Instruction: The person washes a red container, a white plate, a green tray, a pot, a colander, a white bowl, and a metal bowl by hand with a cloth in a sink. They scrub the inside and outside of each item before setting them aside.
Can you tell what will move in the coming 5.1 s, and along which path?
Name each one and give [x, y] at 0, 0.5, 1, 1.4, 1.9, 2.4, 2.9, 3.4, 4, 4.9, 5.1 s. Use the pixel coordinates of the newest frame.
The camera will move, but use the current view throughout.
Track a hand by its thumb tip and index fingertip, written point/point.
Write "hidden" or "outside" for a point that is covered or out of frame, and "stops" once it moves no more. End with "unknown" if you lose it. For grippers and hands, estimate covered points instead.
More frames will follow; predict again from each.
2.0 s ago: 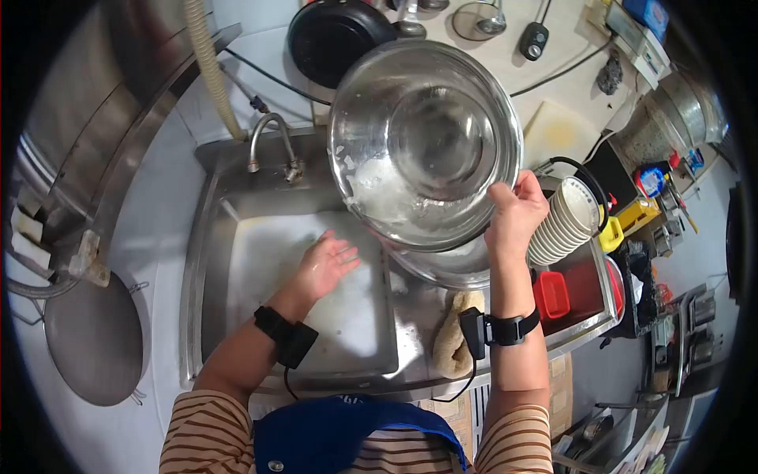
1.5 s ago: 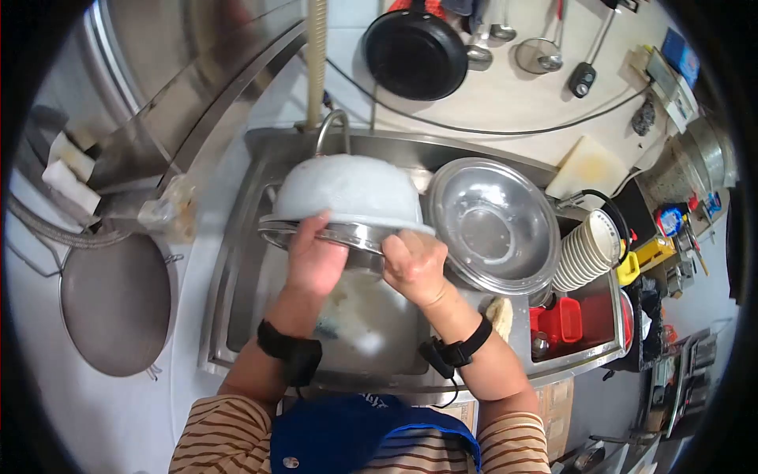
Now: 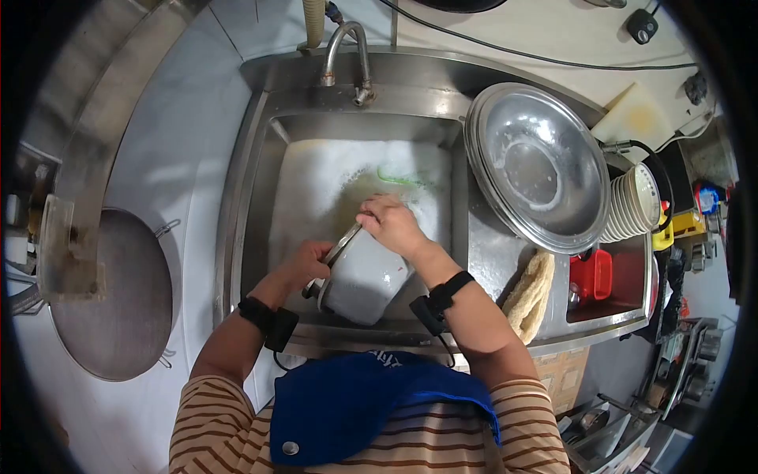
deep stainless steel bowl: [335, 251] [354, 220] [347, 212] [373, 227] [352, 210] [328, 197] [314, 231] [329, 236] [318, 244] [381, 202] [386, 195]
white plastic basin: [366, 275] [357, 266] [348, 272] [348, 281] [389, 276] [402, 228] [328, 159] stops
pale yellow dishcloth: [529, 296] [529, 296] [529, 296] [529, 296] [529, 296] [529, 296] [535, 297] [469, 266] [429, 159] [374, 217] [353, 208]
left hand: [330, 272]/[346, 256] [332, 234]/[334, 215] [349, 213]/[349, 198] [349, 207]/[351, 198] [336, 173]/[327, 173] [325, 198]/[315, 189] [310, 273]/[304, 263] [352, 286]/[351, 284] [314, 296]/[314, 295] [338, 195]/[336, 169] [338, 185]/[338, 158]
right hand: [365, 218]/[366, 202] [387, 210]/[395, 212] [366, 223]/[361, 214] [360, 251]/[356, 242] [411, 248]/[402, 240] [414, 272]/[411, 269] [497, 279]/[520, 254] [476, 302]/[479, 256] [430, 189]/[433, 146] [365, 214]/[382, 202] [331, 209]/[339, 187]

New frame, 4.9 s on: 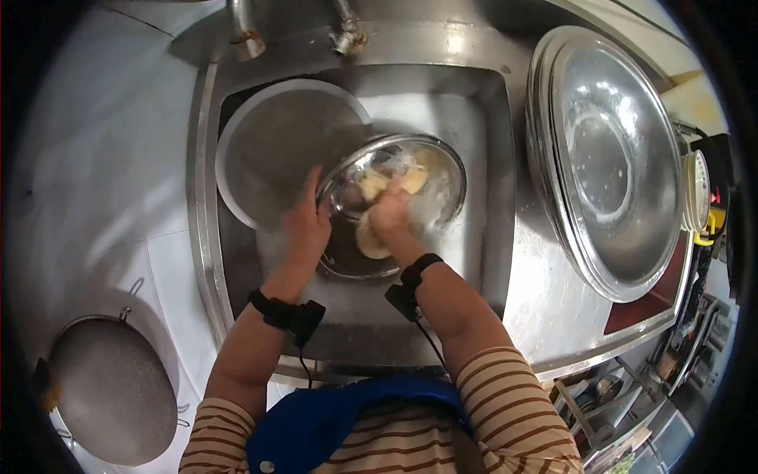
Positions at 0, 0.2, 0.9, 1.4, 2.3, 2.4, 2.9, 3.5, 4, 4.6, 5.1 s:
deep stainless steel bowl: [391, 204] [396, 202] [385, 216] [374, 242] [380, 239] [398, 242] [392, 242] [390, 238] [407, 213] [398, 233] [369, 230]
pale yellow dishcloth: [384, 204] [353, 210] [341, 246] [391, 180] [405, 222] [424, 231] [424, 226] [454, 240] [435, 216] [365, 176] [440, 239]
left hand: [327, 199]/[318, 165] [323, 193]/[315, 157] [315, 207]/[325, 160] [316, 206]/[329, 160] [316, 257]/[299, 225] [334, 282]/[315, 256] [356, 192]/[355, 183] [324, 217]/[344, 175] [337, 215]/[340, 169] [316, 225]/[312, 195] [306, 243]/[293, 217]
right hand: [372, 200]/[394, 179] [324, 208]/[330, 178] [329, 215]/[327, 204] [406, 189]/[401, 160] [397, 244]/[416, 212] [398, 249]/[398, 211] [381, 220]/[386, 201] [412, 229]/[412, 218] [416, 221]/[422, 206] [366, 216]/[360, 167] [438, 215]/[446, 206]

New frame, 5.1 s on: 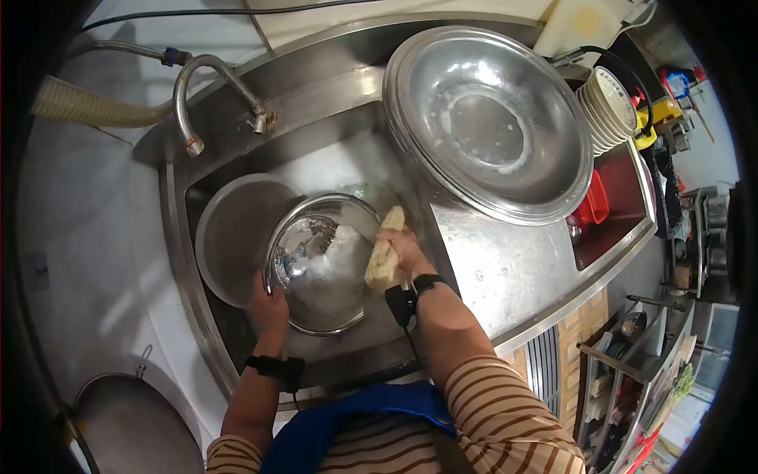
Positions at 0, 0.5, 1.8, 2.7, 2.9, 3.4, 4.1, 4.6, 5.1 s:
deep stainless steel bowl: [323, 263] [329, 253] [362, 271] [336, 260] [336, 251] [329, 262] [324, 245] [340, 257] [332, 240]
pale yellow dishcloth: [385, 251] [287, 208] [336, 263] [381, 215] [366, 236] [355, 227] [334, 275] [309, 225] [379, 273]
left hand: [276, 289]/[261, 270] [281, 238]/[276, 230] [303, 249]/[300, 241] [284, 249]/[279, 229] [285, 246]/[277, 228] [277, 261]/[266, 244] [265, 242]/[256, 224] [275, 243]/[270, 231] [282, 241]/[278, 224]
right hand: [377, 234]/[384, 225] [296, 218]/[286, 192] [352, 262]/[350, 252] [349, 229]/[338, 218] [356, 238]/[352, 219] [319, 235]/[309, 219] [351, 300]/[345, 282] [311, 211]/[316, 195] [373, 261]/[369, 240]

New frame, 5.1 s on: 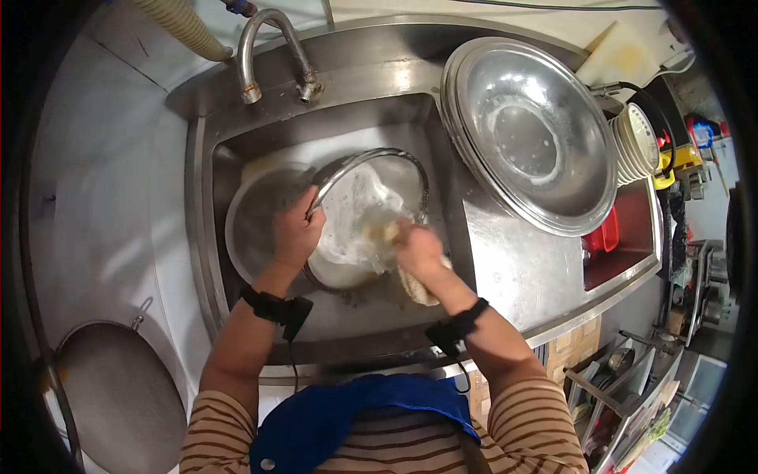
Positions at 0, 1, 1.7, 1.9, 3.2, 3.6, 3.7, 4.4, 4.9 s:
deep stainless steel bowl: [366, 217] [322, 238] [312, 256] [325, 250] [348, 226] [345, 253] [335, 230] [326, 211] [323, 225]
pale yellow dishcloth: [403, 258] [382, 235] [412, 236] [404, 247] [365, 242] [396, 198] [395, 199] [385, 201] [395, 241]
left hand: [315, 210]/[314, 192] [284, 274]/[293, 259] [264, 254]/[263, 238] [272, 246]/[274, 235] [324, 237]/[325, 228] [299, 267]/[302, 252] [283, 240]/[285, 228] [299, 208]/[308, 204] [288, 220]/[296, 218]
right hand: [399, 246]/[398, 224] [377, 262]/[383, 226] [397, 231]/[399, 214] [394, 228]/[394, 217] [366, 244]/[351, 227] [395, 208]/[391, 207] [388, 227]/[382, 231] [388, 198]/[393, 186] [385, 223]/[390, 204]

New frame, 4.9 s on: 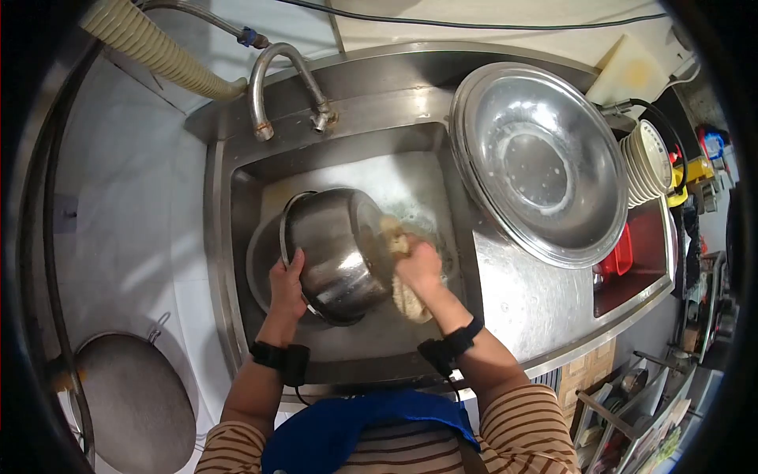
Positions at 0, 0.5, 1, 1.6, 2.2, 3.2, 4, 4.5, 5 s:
deep stainless steel bowl: [335, 255] [355, 255] [358, 249] [326, 245] [344, 265] [466, 377] [627, 238] stops
white plastic basin: [265, 258] [265, 258] [265, 258] [265, 258] [265, 258] [265, 258] [265, 258] [265, 258] [322, 242]
pale yellow dishcloth: [405, 270] [414, 263] [364, 308] [426, 295] [369, 262] [460, 328] [421, 329] [433, 341] [439, 307]
left hand: [301, 249]/[310, 247] [325, 248]/[336, 248] [322, 209]/[336, 217] [236, 237]/[261, 232] [311, 223]/[333, 239] outside [624, 271]/[623, 267] [485, 186]/[477, 150] [298, 310]/[294, 299]
right hand: [396, 254]/[401, 234] [405, 234]/[404, 228] [359, 324]/[348, 307] [409, 271]/[402, 268] [346, 279]/[334, 259] [411, 330]/[404, 310] [480, 356]/[481, 347] [463, 341]/[459, 330] [443, 311]/[440, 279]

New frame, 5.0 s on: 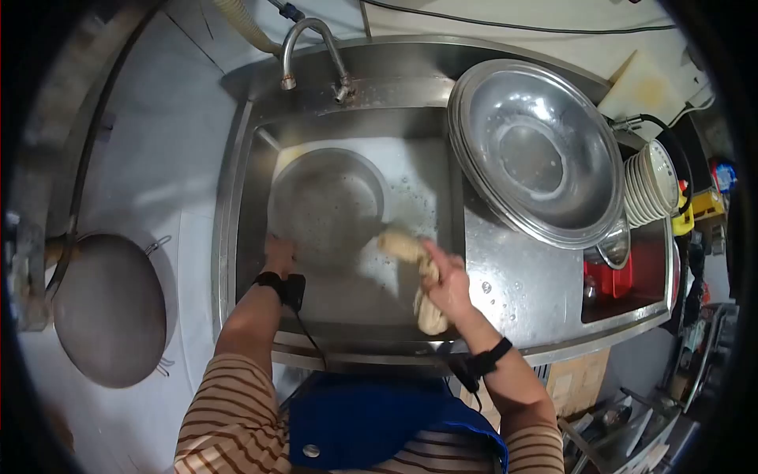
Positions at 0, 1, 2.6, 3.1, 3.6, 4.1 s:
white plastic basin: [326, 207] [373, 263] [384, 238] [378, 260] [364, 252] [343, 259]
pale yellow dishcloth: [420, 273] [348, 248] [353, 250] [384, 235] [364, 190] [397, 226]
left hand: [290, 267]/[289, 256] [351, 201]/[351, 193] [346, 195]/[343, 181] [338, 218]/[345, 194] [328, 218]/[330, 192] [309, 231]/[304, 210]
right hand: [424, 279]/[425, 244] [358, 217]/[359, 214] [340, 223]/[334, 223] [395, 208]/[397, 210] [364, 199]/[362, 172] [391, 208]/[391, 195]

